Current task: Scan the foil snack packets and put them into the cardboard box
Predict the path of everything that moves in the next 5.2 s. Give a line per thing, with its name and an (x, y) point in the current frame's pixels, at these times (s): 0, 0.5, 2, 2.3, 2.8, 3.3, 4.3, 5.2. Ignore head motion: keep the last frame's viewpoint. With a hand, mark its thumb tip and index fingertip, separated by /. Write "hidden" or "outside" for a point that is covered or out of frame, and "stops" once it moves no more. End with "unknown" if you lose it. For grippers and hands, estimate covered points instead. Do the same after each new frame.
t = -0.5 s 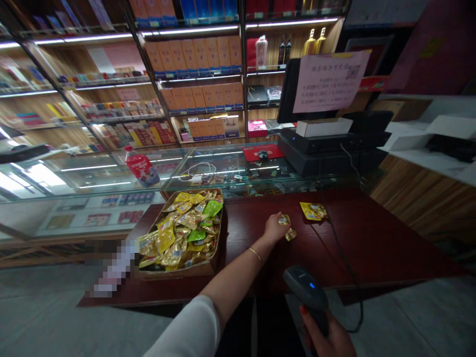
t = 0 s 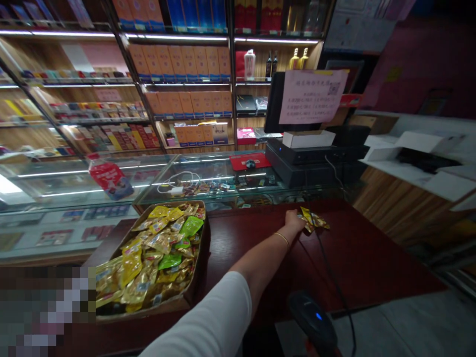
black handheld barcode scanner: (297, 313) (297, 302) (268, 282) (267, 282) (270, 282) (267, 285) (268, 321) hidden
yellow foil snack packet: hidden hidden (231, 291) (229, 288) (233, 290) (228, 290) (224, 278) (294, 226)
left hand: (311, 222)/(307, 208) (234, 251)/(239, 237) (227, 300)/(236, 284) (225, 294)/(228, 268) (229, 296)/(227, 266) (223, 296)/(224, 269) (235, 284)/(226, 276) (294, 218)/(290, 216)

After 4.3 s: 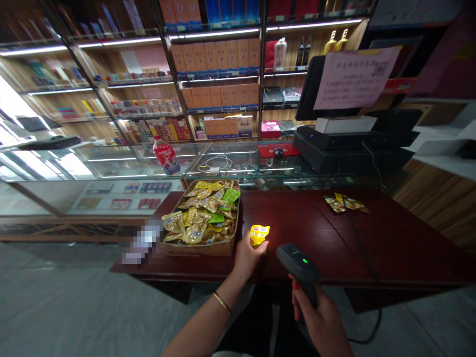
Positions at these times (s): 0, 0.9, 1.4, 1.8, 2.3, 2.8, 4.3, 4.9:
black handheld barcode scanner: (299, 266) hidden hidden hidden (307, 280) (304, 280) hidden (301, 287)
yellow foil snack packet: (259, 235) (323, 205) stops
gold foil snack packet: hidden hidden hidden (196, 221) (262, 230) (263, 230) (313, 202) (313, 202)
left hand: (267, 242)/(259, 236) (323, 198)/(318, 197) (220, 223)/(223, 214) (199, 229)/(194, 215) (268, 230)/(262, 221) (265, 232)/(261, 222) (304, 212)/(297, 196) (199, 232)/(199, 221)

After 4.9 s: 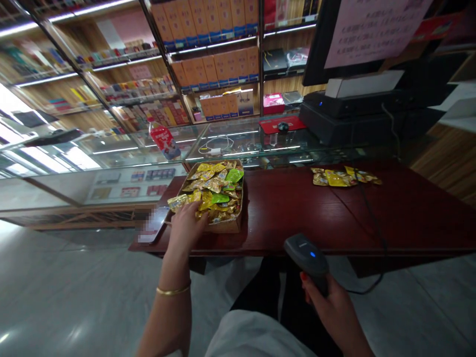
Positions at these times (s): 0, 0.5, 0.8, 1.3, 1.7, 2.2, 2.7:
black handheld barcode scanner: (307, 258) (311, 259) (314, 261) (324, 256) (314, 256) (315, 254) (308, 254)
gold foil snack packet: hidden (208, 214) (233, 199) (271, 213) (274, 217) (277, 221) hidden
left hand: (203, 212)/(202, 203) (215, 216)/(214, 217) (226, 201)/(224, 199) (269, 216)/(259, 197) (272, 221)/(269, 214) (274, 223)/(271, 217) unknown
right hand: (302, 275)/(304, 280) (305, 278)/(307, 281) (307, 278)/(310, 284) (315, 271)/(316, 280) (307, 271)/(310, 277) (307, 271)/(309, 270) (302, 271)/(304, 267)

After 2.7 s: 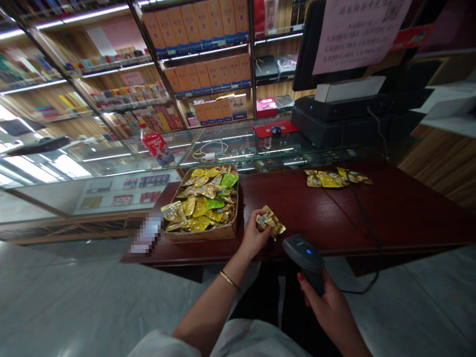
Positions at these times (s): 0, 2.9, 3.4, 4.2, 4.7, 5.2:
black handheld barcode scanner: (305, 258) hidden (311, 262) (316, 265) stops
yellow foil snack packet: (173, 212) (173, 212) (173, 209) (268, 218) (270, 233) (266, 223)

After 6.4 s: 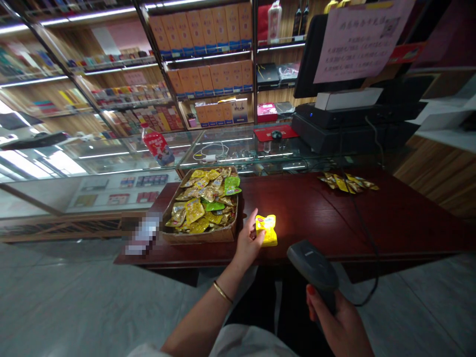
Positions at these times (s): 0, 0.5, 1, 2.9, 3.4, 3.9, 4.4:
black handheld barcode scanner: (314, 268) (318, 269) (314, 270) hidden hidden (324, 269) (325, 269)
yellow foil snack packet: (266, 229) (266, 230) (267, 232) (336, 182) stops
yellow foil snack packet: (194, 209) (194, 209) (194, 209) (194, 209) (195, 210) (258, 217) (268, 228)
left hand: (266, 232)/(256, 211) (263, 233)/(270, 224) (266, 236)/(270, 222) (317, 190)/(317, 177) (204, 216)/(190, 204) (252, 231)/(263, 220) (270, 233)/(269, 218)
right hand: (309, 287)/(312, 305) (313, 291)/(317, 314) (310, 291)/(312, 301) unknown

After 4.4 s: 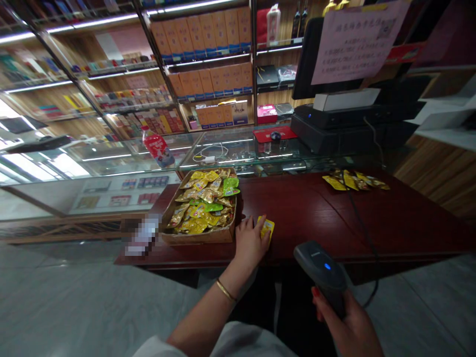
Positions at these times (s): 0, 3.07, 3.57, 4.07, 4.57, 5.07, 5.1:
yellow foil snack packet: (266, 229) (321, 179) stops
gold foil snack packet: (178, 215) (170, 216) (270, 230) (273, 235) (264, 219) stops
left hand: (268, 233)/(267, 219) (178, 217)/(176, 207) (271, 244)/(278, 236) (269, 240)/(270, 221) (263, 225)/(264, 210) (260, 225)/(258, 204) (261, 225)/(258, 204)

